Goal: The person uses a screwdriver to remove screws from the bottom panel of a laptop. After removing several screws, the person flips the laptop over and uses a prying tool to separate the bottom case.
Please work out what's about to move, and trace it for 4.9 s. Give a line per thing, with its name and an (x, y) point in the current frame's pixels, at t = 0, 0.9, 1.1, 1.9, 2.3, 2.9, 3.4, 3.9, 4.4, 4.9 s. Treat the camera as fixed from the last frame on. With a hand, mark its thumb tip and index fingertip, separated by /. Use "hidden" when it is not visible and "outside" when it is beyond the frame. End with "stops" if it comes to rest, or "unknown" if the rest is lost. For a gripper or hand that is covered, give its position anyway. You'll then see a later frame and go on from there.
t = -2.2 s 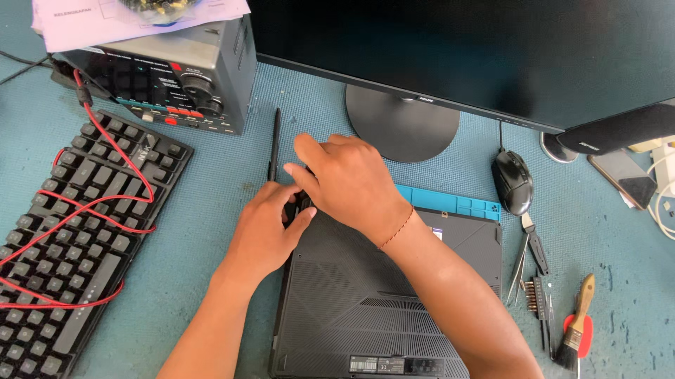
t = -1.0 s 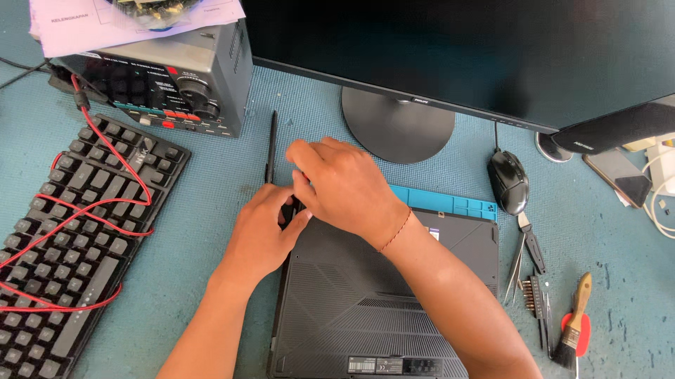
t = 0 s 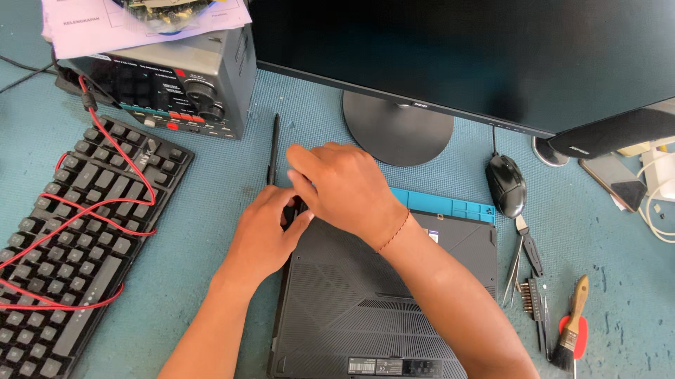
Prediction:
black precision screwdriver with brass tip: (302, 198) (315, 184) (317, 179) (511, 225) (520, 236) (554, 232) (566, 236) (523, 244) (457, 277) (450, 287)
left hand: (307, 213)/(301, 198) (310, 214)/(299, 193) (310, 214)/(300, 192) (313, 212)/(306, 194) (476, 252)/(477, 243) (477, 209)/(471, 215) (479, 256)/(459, 252) (323, 305)/(314, 277) (420, 347)/(406, 301) (424, 345)/(408, 292)
right hand: (298, 167)/(307, 178) (308, 176)/(300, 164) (310, 171)/(300, 159) (521, 217)/(532, 210) (531, 228)/(545, 221) (567, 228)/(583, 225) (587, 229)/(607, 226) (541, 228)/(550, 221) (454, 271)/(466, 262) (437, 279)/(449, 274)

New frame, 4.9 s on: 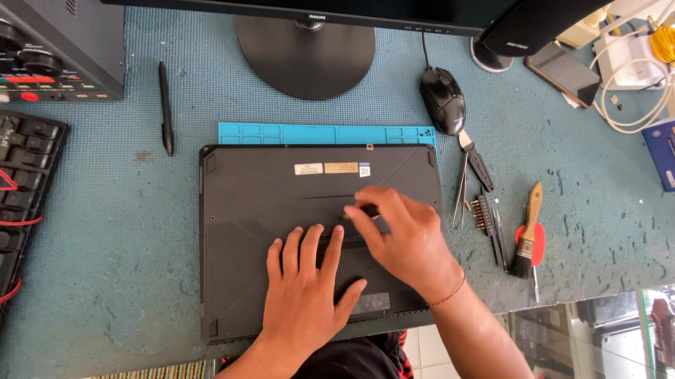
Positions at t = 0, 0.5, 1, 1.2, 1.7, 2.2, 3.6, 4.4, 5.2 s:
black precision screwdriver with brass tip: (366, 213) (354, 216) (355, 215) (355, 215) (349, 214) stops
right hand: (352, 208)/(362, 199) (345, 208)/(375, 226) (346, 218)/(364, 231) (347, 218)/(363, 209) (352, 217)/(350, 212) (351, 215)/(350, 206) (349, 208)/(346, 201) (350, 207)/(352, 209) (353, 213)/(344, 209)

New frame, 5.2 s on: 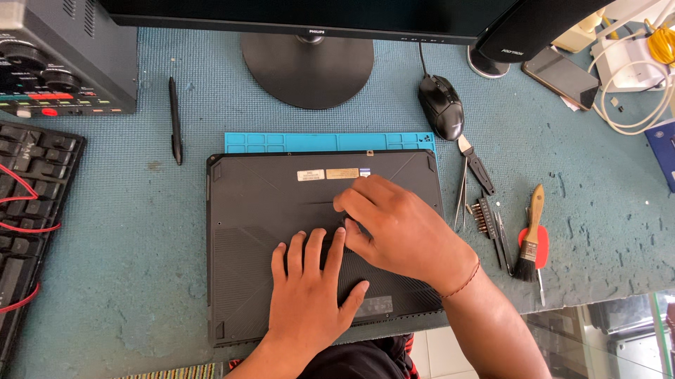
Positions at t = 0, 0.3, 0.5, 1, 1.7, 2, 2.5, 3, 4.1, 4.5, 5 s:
right hand: (352, 217)/(344, 212) (349, 219)/(342, 211) (343, 209)/(357, 209) (346, 205)/(358, 209) (342, 211)/(348, 206) (342, 215)/(345, 205) (342, 209)/(347, 203) (348, 210)/(349, 204) (350, 205)/(358, 209) (352, 207)/(352, 205) (344, 217)/(340, 214)

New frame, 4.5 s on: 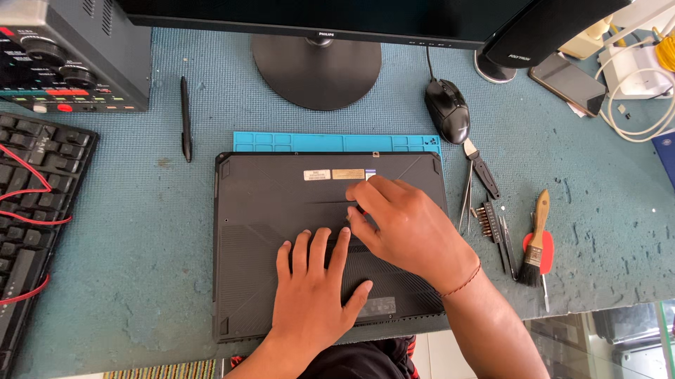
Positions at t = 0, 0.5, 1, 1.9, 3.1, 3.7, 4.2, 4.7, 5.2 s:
right hand: (358, 206)/(358, 204) (350, 216)/(346, 212) (353, 208)/(356, 203) (355, 212)/(350, 195) (353, 206)/(351, 201) (348, 206)/(361, 202) stops

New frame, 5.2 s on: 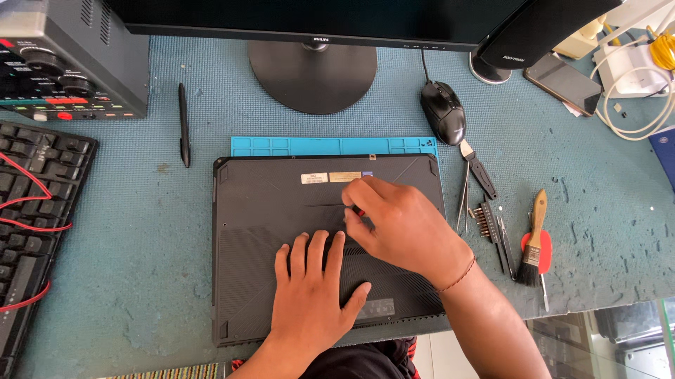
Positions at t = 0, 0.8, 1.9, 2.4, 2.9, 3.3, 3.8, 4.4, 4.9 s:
right hand: (355, 207)/(358, 208) (355, 209)/(353, 203) (355, 213)/(352, 204) (360, 215)/(348, 210) (359, 216)/(342, 210) (353, 216)/(344, 207) (361, 216)/(345, 207) (360, 214)/(350, 206) (353, 209)/(355, 203)

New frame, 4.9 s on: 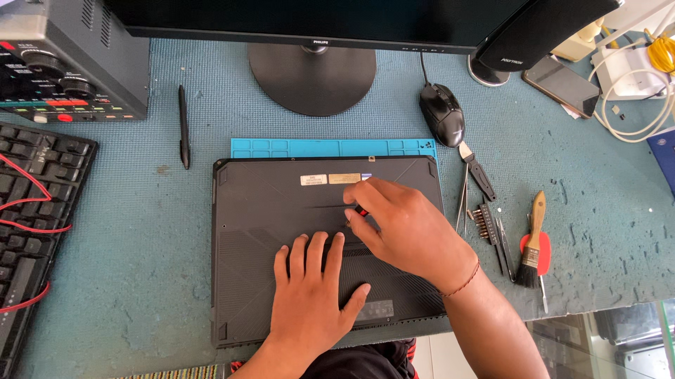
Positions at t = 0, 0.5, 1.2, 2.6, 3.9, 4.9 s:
black precision screwdriver with brass tip: (360, 212) (392, 202) (424, 214) (473, 199) (487, 278) (491, 319)
tiny laptop screw: hidden (345, 227) (381, 232) hidden hidden hidden
left hand: (366, 284)/(337, 237) (366, 284)/(337, 238) (380, 240)/(378, 234) (330, 176)/(332, 158) (264, 281)/(258, 267) (450, 318)/(442, 308)
right hand: (352, 211)/(354, 205) (394, 186)/(407, 185) (434, 193)/(442, 201) (490, 190)/(494, 196) (493, 254)/(503, 259) (466, 300)/(502, 321)

